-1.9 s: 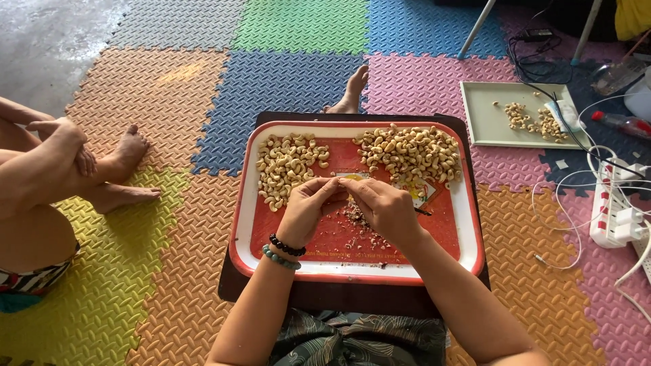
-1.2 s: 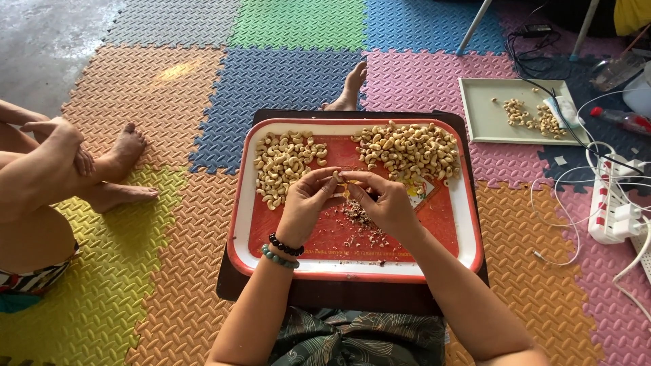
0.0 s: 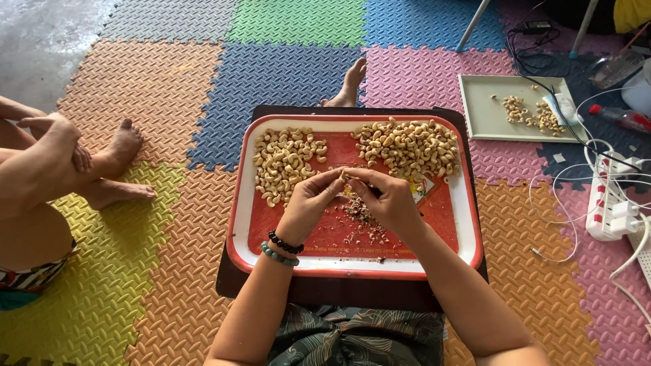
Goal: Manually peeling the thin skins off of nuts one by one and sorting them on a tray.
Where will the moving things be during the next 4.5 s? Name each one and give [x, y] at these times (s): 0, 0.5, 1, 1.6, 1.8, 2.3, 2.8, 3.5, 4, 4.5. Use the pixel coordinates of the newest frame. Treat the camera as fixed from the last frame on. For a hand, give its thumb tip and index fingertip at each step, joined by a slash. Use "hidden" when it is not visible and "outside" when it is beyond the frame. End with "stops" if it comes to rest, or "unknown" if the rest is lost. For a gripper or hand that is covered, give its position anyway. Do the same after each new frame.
small black-handled peeling knife: [372, 190] [372, 189] [370, 193] [370, 195] [373, 196] [368, 194] [369, 193] [369, 193] [389, 186] [405, 180]
left hand: [340, 183]/[344, 171] [330, 174]/[342, 168] [330, 173]/[341, 171] [332, 176]/[341, 173] [332, 175]/[342, 175] [332, 175]/[341, 174] [332, 174]/[342, 176] [331, 174]/[340, 176] [321, 172]/[327, 171] [335, 187]/[339, 182]
right hand: [352, 183]/[346, 173] [353, 183]/[347, 174] [346, 190]/[342, 180] [347, 187]/[342, 179] [349, 184]/[341, 178] [347, 188]/[340, 174] [349, 186]/[342, 174] [347, 187]/[340, 175] [443, 135]/[442, 115] [373, 169]/[368, 141]

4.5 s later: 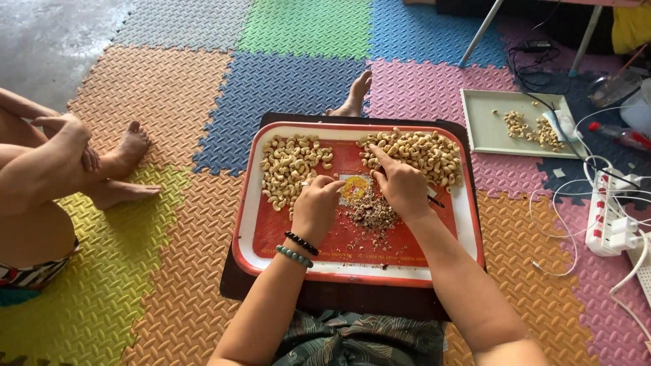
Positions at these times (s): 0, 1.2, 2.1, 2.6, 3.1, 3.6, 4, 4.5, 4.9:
small black-handled peeling knife: [409, 186] hidden [375, 199] [376, 200] [377, 198] stops
right hand: [378, 174]/[374, 146] [400, 165]/[405, 154] [354, 192]/[347, 179] [354, 192]/[349, 178] [356, 191]/[352, 176] [354, 188]/[350, 177] [361, 184]/[357, 173] [358, 187]/[353, 178] [357, 185]/[351, 175]

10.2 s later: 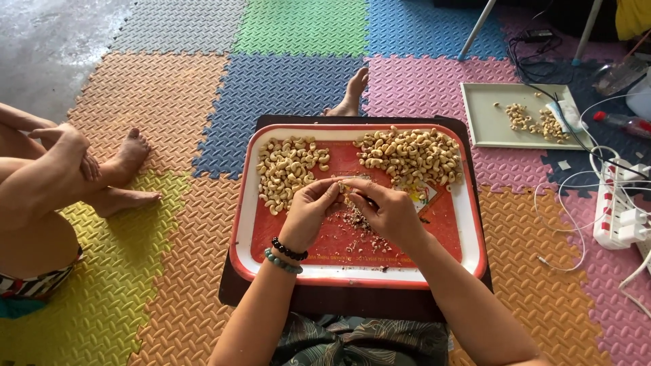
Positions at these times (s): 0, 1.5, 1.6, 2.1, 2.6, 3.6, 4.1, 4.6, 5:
small black-handled peeling knife: [371, 203] [370, 201] [371, 201] [371, 202] [371, 202] [372, 201] [383, 193] [373, 198] [373, 200]
left hand: [334, 184]/[341, 179] [345, 206]/[344, 201] [345, 208]/[346, 204] [348, 212]/[345, 206] [348, 213]/[346, 207] [348, 212]/[347, 207] [343, 188]/[343, 182] [332, 183]/[336, 176] [337, 184]/[340, 177]
right hand: [352, 198]/[345, 185] [358, 209]/[345, 174] [363, 214]/[349, 178] [361, 214]/[349, 181] [363, 211]/[352, 181] [362, 209]/[352, 179] [361, 187]/[353, 173] [350, 196]/[344, 183] [350, 195]/[344, 186]

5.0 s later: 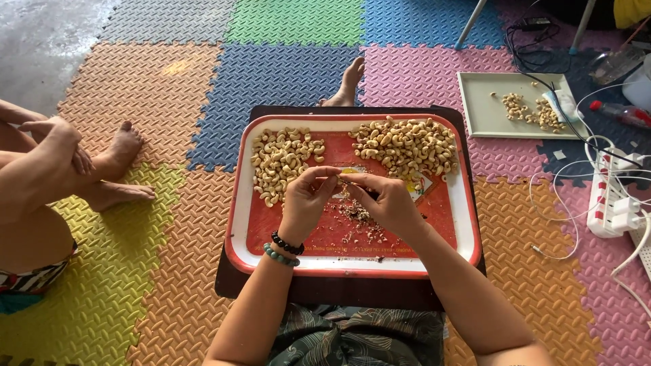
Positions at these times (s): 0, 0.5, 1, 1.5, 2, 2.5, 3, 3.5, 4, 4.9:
small black-handled peeling knife: [370, 193] [374, 195] [373, 188] [372, 190] [372, 189] [379, 183] [422, 154] [408, 173] [373, 179] [367, 193]
cashew nut: hidden hidden hidden hidden hidden hidden hidden hidden [351, 173] [337, 176]
left hand: [334, 177]/[337, 170] [333, 177]/[336, 171] [330, 176]/[333, 169] [345, 186]/[340, 167] [340, 182]/[339, 165] [331, 173]/[338, 166] [331, 172]/[334, 169] [332, 176]/[330, 164] stops
right hand: [347, 188]/[341, 179] [349, 183]/[342, 179] [350, 184]/[344, 174] [348, 185]/[342, 176] [351, 184]/[344, 168] [358, 172]/[350, 162] [407, 150]/[418, 120] [380, 167]/[379, 138] [353, 173]/[358, 145] [347, 182]/[338, 174]

